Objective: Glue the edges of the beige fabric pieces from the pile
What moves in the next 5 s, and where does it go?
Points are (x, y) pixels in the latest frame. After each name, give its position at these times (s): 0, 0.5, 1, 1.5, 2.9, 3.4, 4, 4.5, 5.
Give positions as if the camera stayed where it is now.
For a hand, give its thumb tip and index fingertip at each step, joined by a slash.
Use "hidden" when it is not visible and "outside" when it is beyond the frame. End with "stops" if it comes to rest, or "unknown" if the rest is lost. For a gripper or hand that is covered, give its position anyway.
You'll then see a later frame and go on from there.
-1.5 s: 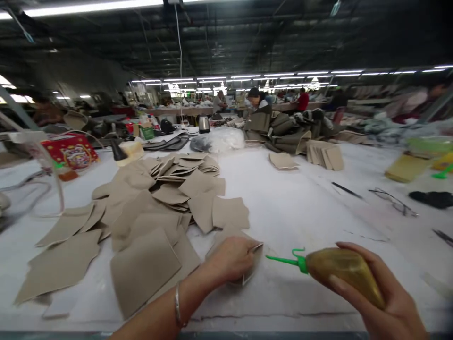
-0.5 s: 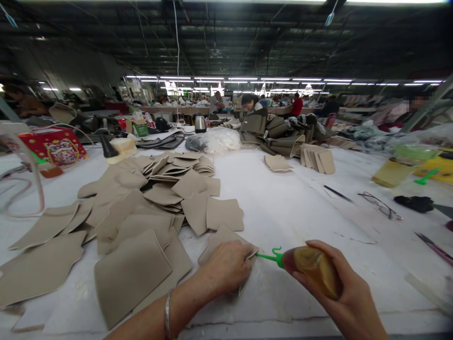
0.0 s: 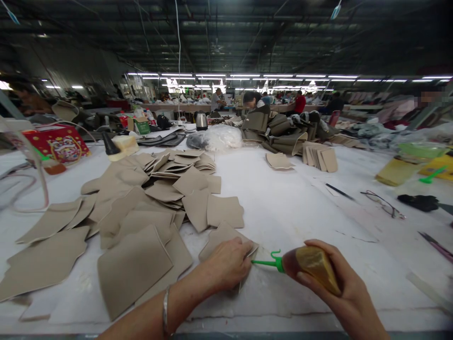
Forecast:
glue bottle with green nozzle: (310, 266) (309, 264) (304, 291) (310, 287) (316, 282) (316, 273) (316, 283) (308, 308) (311, 301)
left hand: (246, 258)/(252, 258) (246, 257)/(255, 255) (248, 260)/(255, 252) (249, 260)/(255, 251) (248, 259)/(256, 250) (249, 258)/(257, 248) (249, 260)/(256, 249) (249, 262)/(255, 246) (249, 262)/(254, 245)
right hand: (301, 265)/(308, 245) (303, 265)/(307, 246) (299, 286)/(301, 261) (303, 291)/(308, 266) (309, 284)/(315, 261) (307, 273)/(318, 253) (308, 285)/(316, 264) (304, 305)/(305, 276) (304, 304)/(305, 275)

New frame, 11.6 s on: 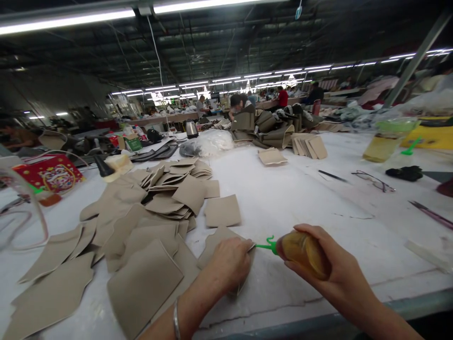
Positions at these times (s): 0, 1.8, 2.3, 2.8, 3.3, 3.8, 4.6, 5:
glue bottle with green nozzle: (303, 253) hidden hidden (300, 286) (301, 288) (304, 294) (306, 277) (307, 263)

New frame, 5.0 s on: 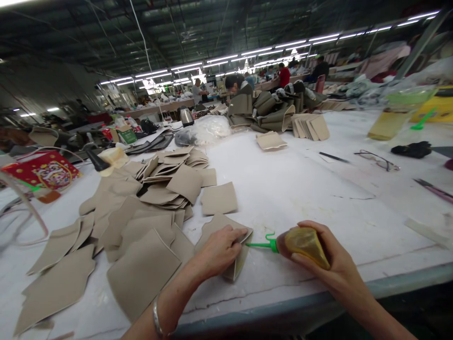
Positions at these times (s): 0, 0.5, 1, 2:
glue bottle with green nozzle: (302, 246) (303, 248) (302, 250) (296, 272)
right hand: (295, 246)/(301, 224) (294, 247)/(300, 227) (295, 253)/(299, 234) (291, 266)/(293, 244)

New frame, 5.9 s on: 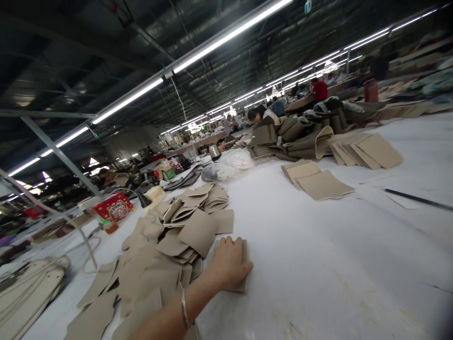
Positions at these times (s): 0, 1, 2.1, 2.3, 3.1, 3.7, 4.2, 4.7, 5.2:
beige fabric stack: (234, 264) (230, 311) (231, 313) (231, 315) (231, 317) (232, 320) stops
left hand: (252, 263)/(244, 244) outside/(257, 338) (252, 339)/(273, 325) (253, 339)/(274, 322) (251, 338)/(271, 320) outside/(265, 329) outside/(267, 325) outside/(268, 322) outside/(270, 321)

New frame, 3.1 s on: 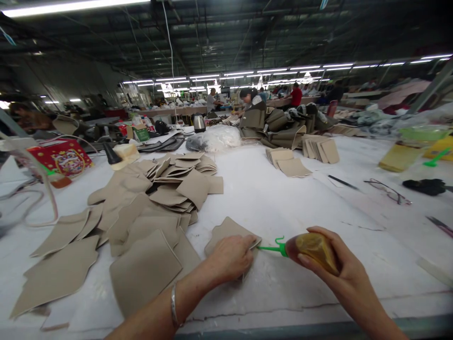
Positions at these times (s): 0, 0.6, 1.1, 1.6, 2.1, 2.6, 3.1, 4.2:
glue bottle with green nozzle: (311, 251) (309, 263) (307, 281) (311, 268) (312, 275) (310, 276) (312, 253) (313, 258)
right hand: (302, 252)/(309, 232) (300, 266)/(304, 245) (303, 278)/(303, 254) (303, 274)/(308, 251) (306, 276)/(310, 251) (303, 281)/(305, 254) (306, 257)/(313, 238) (305, 261)/(312, 243)

